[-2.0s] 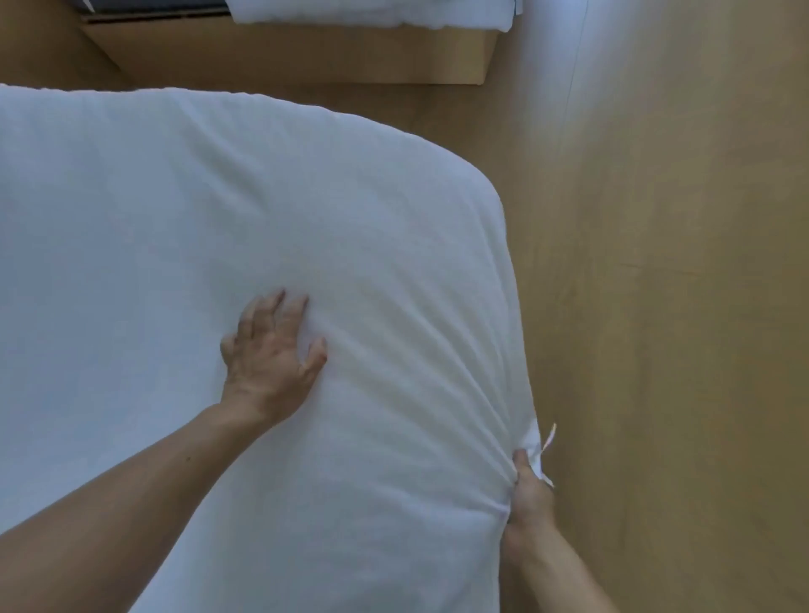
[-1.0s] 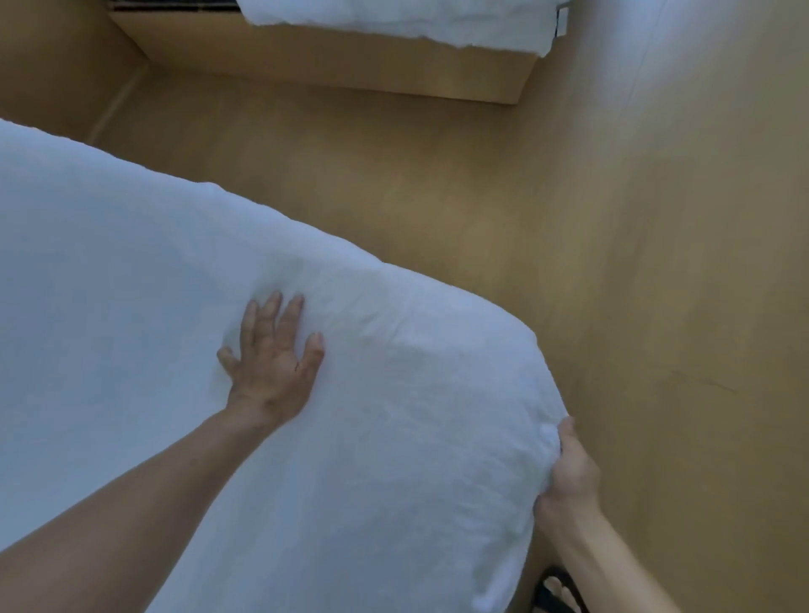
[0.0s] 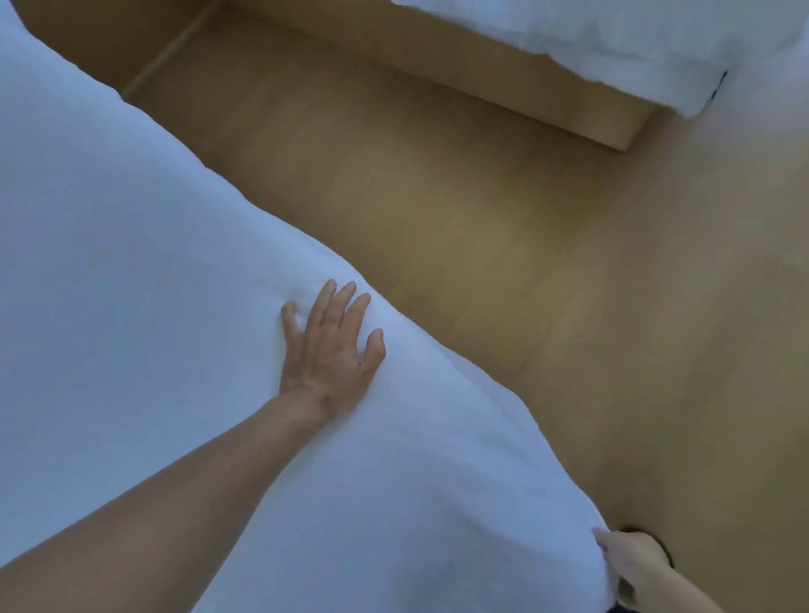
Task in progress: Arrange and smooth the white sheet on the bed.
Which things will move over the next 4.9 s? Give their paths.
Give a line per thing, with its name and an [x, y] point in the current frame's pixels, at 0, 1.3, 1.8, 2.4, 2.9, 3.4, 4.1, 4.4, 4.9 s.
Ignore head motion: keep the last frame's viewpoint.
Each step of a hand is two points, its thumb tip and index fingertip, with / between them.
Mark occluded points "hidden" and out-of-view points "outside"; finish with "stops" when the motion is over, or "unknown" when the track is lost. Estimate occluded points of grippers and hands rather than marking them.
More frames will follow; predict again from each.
white duvet sheet: [202, 379] outside outside outside outside outside outside outside outside
left hand: [374, 330]/[364, 292] [147, 216]/[136, 229] [113, 214]/[95, 216] [38, 180]/[18, 194] [12, 144]/outside [15, 89]/[4, 97] outside outside outside
right hand: [578, 525]/[589, 551] [256, 189]/[260, 214] [176, 149]/[209, 179] [86, 85]/[155, 135] [100, 93]/[147, 128] [87, 69]/[111, 91] [45, 43]/[74, 66] [5, 23]/[29, 40] outside/[1, 34]

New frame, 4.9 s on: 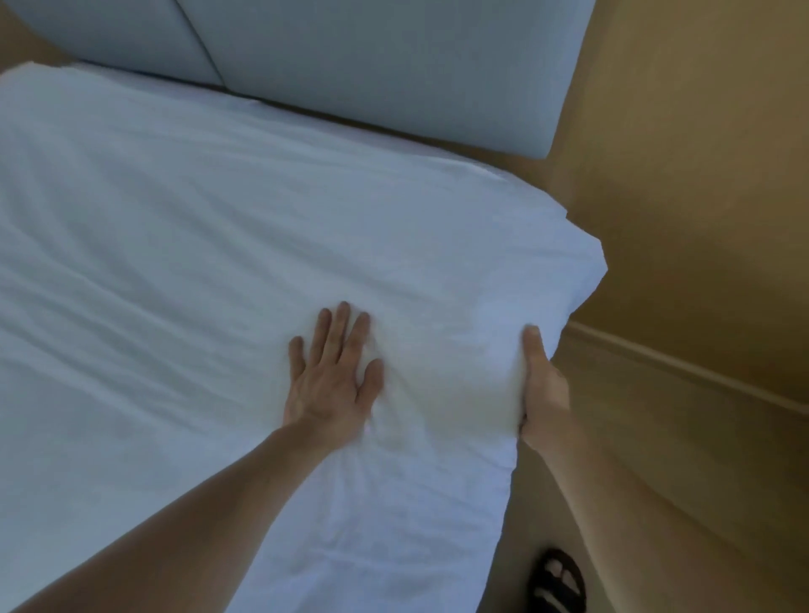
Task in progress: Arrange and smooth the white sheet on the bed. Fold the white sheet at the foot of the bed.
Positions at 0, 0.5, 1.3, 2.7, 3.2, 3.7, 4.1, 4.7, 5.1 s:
white duvet sheet: [247, 335] [228, 354] [215, 369] outside outside outside outside outside outside
left hand: [375, 360]/[359, 310] [432, 297]/[406, 261] [414, 399]/[379, 353] outside outside outside outside outside unknown
right hand: [521, 322]/[506, 355] [572, 236]/[557, 261] [632, 235]/[639, 241] outside outside outside [464, 603]/[461, 526] outside unknown

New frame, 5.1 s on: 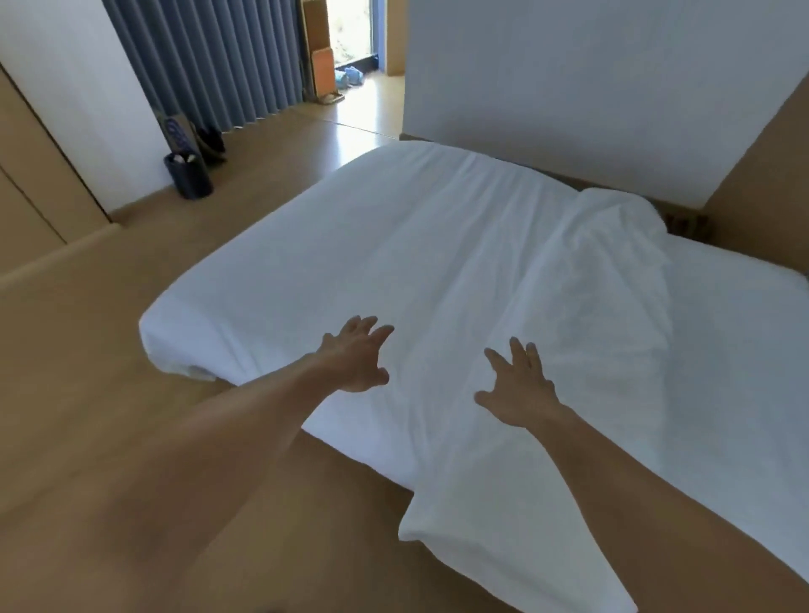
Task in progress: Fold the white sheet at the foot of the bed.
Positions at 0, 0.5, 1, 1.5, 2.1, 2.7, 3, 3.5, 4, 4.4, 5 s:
left hand: [385, 370]/[389, 319] [99, 241]/[98, 200] [41, 152]/[35, 119] outside [61, 101]/[74, 100] [194, 67]/[205, 66] [254, 57]/[267, 58] [322, 41]/[332, 42] [380, 32]/[387, 35] [437, 41]/[448, 44] [523, 63]/[535, 67]
right hand: [478, 389]/[490, 343] [199, 246]/[215, 204] [110, 160]/[119, 134] [11, 125]/[25, 108] [73, 110]/[96, 109] [198, 67]/[217, 67] [254, 60]/[272, 62] [324, 46]/[332, 50] [380, 42]/[392, 46] [431, 54]/[443, 60] [508, 73]/[517, 81]

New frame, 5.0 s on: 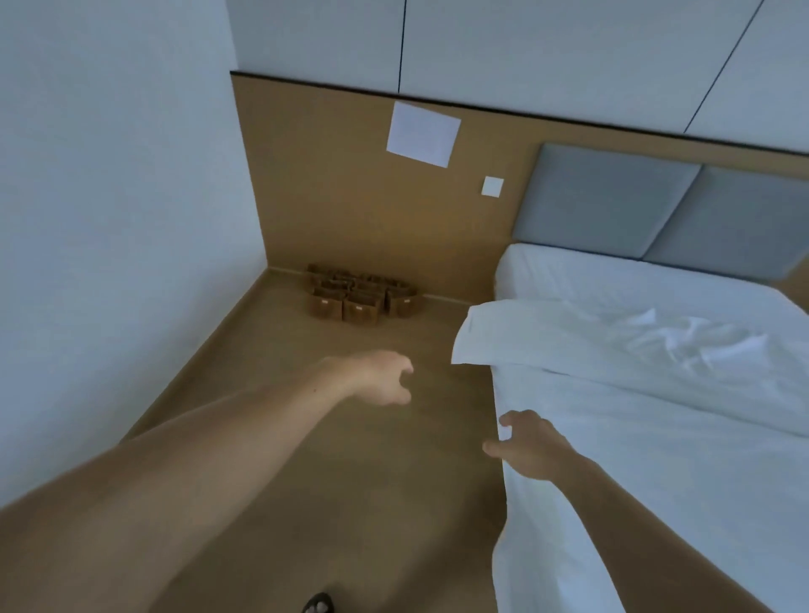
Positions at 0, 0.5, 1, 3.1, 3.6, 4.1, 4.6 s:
white duvet sheet: [664, 442] [664, 442] [672, 435] [661, 509] [650, 508] [635, 496] [634, 506]
left hand: [410, 395]/[412, 365] [492, 283]/[498, 276] [507, 274]/[508, 276] [455, 312]/[454, 310] [483, 318]/[483, 331] [477, 288]/[479, 300] [470, 313]/[467, 316]
right hand: [485, 442]/[501, 418] [512, 317]/[530, 315] [526, 315]/[533, 324] [483, 371]/[488, 372] [505, 376]/[499, 394] [515, 356]/[497, 363] [493, 378]/[476, 391]

